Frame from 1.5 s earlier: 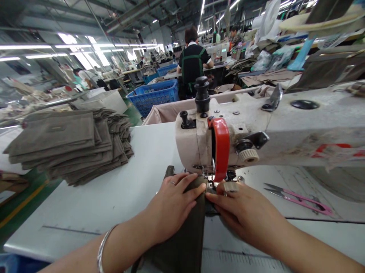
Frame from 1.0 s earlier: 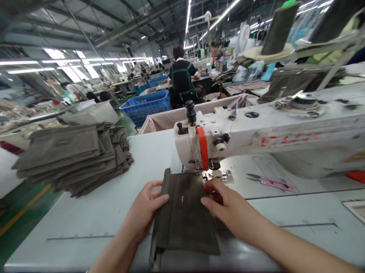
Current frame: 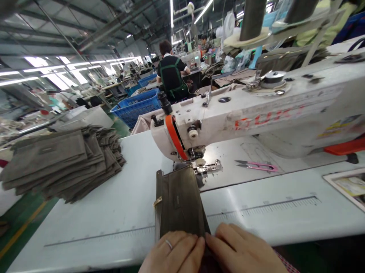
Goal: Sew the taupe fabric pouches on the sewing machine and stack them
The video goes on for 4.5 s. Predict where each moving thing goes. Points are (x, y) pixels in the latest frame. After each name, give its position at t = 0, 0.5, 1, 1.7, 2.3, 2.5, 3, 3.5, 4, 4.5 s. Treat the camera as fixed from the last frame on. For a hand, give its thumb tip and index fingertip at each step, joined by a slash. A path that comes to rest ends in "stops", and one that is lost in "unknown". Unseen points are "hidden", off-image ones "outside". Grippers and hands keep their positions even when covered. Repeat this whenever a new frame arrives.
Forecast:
taupe fabric zipper pouch: (180, 206) (181, 206) (181, 208) (180, 206) (176, 190) (175, 185) (174, 173) (171, 160) (169, 156) (160, 174)
left hand: (203, 250)/(207, 241) (197, 246)/(205, 240) (200, 243)/(209, 245) (189, 210)/(199, 190) unknown
right hand: (220, 247)/(212, 247) (221, 254)/(214, 253) (225, 255)/(216, 257) (213, 242)/(207, 251) unknown

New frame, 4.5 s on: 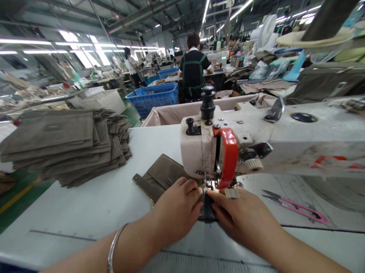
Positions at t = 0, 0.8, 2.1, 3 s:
taupe fabric zipper pouch: (167, 182) (173, 217) (174, 178) (172, 175)
left hand: (203, 203)/(206, 197) (201, 245)/(215, 229) (200, 198)/(201, 193) (202, 190)/(206, 194)
right hand: (219, 204)/(212, 202) (225, 212)/(208, 204) (226, 193)/(229, 199) (220, 195)/(210, 193)

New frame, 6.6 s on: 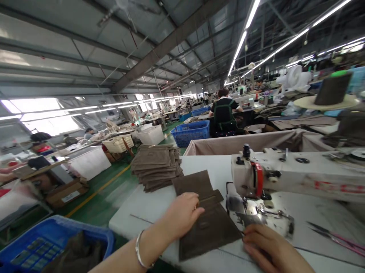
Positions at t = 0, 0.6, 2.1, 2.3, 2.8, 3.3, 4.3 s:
taupe fabric zipper pouch: (204, 216) (204, 236) outside outside outside (220, 209) (218, 216)
left hand: (201, 209)/(199, 203) (211, 218)/(211, 211) (239, 260)/(235, 250) (237, 256)/(232, 248) (230, 243)/(227, 242) (240, 193)/(238, 189) (241, 215)/(251, 212)
right hand: (249, 248)/(245, 250) (242, 243)/(240, 237) outside outside outside (251, 221)/(246, 224) (258, 227)/(247, 226)

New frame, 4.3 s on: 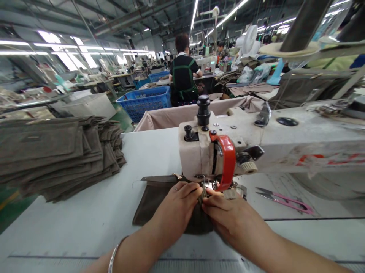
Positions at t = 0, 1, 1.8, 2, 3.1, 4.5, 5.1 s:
taupe fabric zipper pouch: (171, 205) (174, 205) (172, 202) (172, 193) (174, 186) (175, 239) (180, 240)
left hand: (196, 200)/(207, 192) (207, 241)/(208, 205) (206, 223)/(213, 209) (203, 213)/(212, 203) (203, 211)/(209, 210) (194, 201)/(200, 197) (191, 209)/(208, 200)
right hand: (212, 211)/(201, 212) (243, 213)/(225, 212) (215, 235)/(207, 235) (214, 229)/(206, 230) (220, 216)/(206, 213) (222, 213)/(206, 209) (221, 217)/(210, 216)

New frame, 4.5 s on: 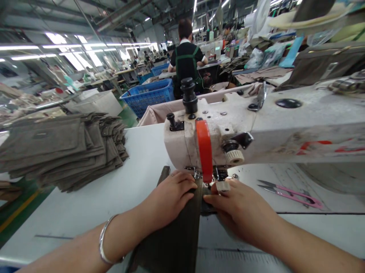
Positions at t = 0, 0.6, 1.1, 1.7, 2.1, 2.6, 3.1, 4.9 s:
taupe fabric zipper pouch: (172, 227) (177, 229) (179, 220) (180, 222) (179, 221) (181, 221) (183, 218) (180, 199)
left hand: (192, 193)/(198, 189) (188, 201)/(206, 192) (171, 204)/(163, 188) (150, 215)/(168, 221) (169, 257)/(203, 233) (185, 254)/(204, 232) outside/(216, 270) (201, 254)/(211, 250)
right hand: (220, 205)/(204, 201) (219, 209)/(208, 208) (220, 204)/(204, 198) (209, 207)/(205, 206) outside/(198, 260) (215, 271)/(208, 255) outside (220, 262)/(208, 247)

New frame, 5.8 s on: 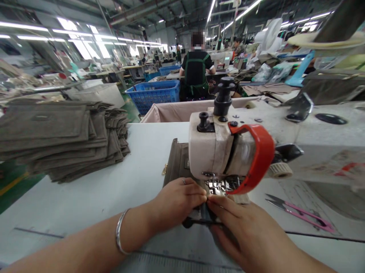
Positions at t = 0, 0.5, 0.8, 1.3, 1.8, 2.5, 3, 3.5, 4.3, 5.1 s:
taupe fabric zipper pouch: (182, 167) (181, 159) (180, 160) (171, 217) (173, 213) (175, 212) (172, 186) (177, 170) (172, 178) (172, 175)
left hand: (204, 204)/(210, 201) (200, 187)/(207, 187) (198, 185)/(202, 183) (211, 270)/(213, 232) (203, 243)/(211, 229) (203, 244)/(214, 230) (203, 211)/(211, 200) (195, 194)/(203, 192) (205, 195)/(209, 196) (203, 191)/(207, 191)
right hand: (219, 224)/(206, 204) (219, 213)/(207, 204) (218, 212)/(207, 206) (224, 219)/(207, 210) (227, 217)/(216, 218) (226, 222)/(209, 218) (226, 213)/(209, 200) (228, 200)/(223, 197) (222, 201)/(213, 201) (219, 196)/(212, 194)

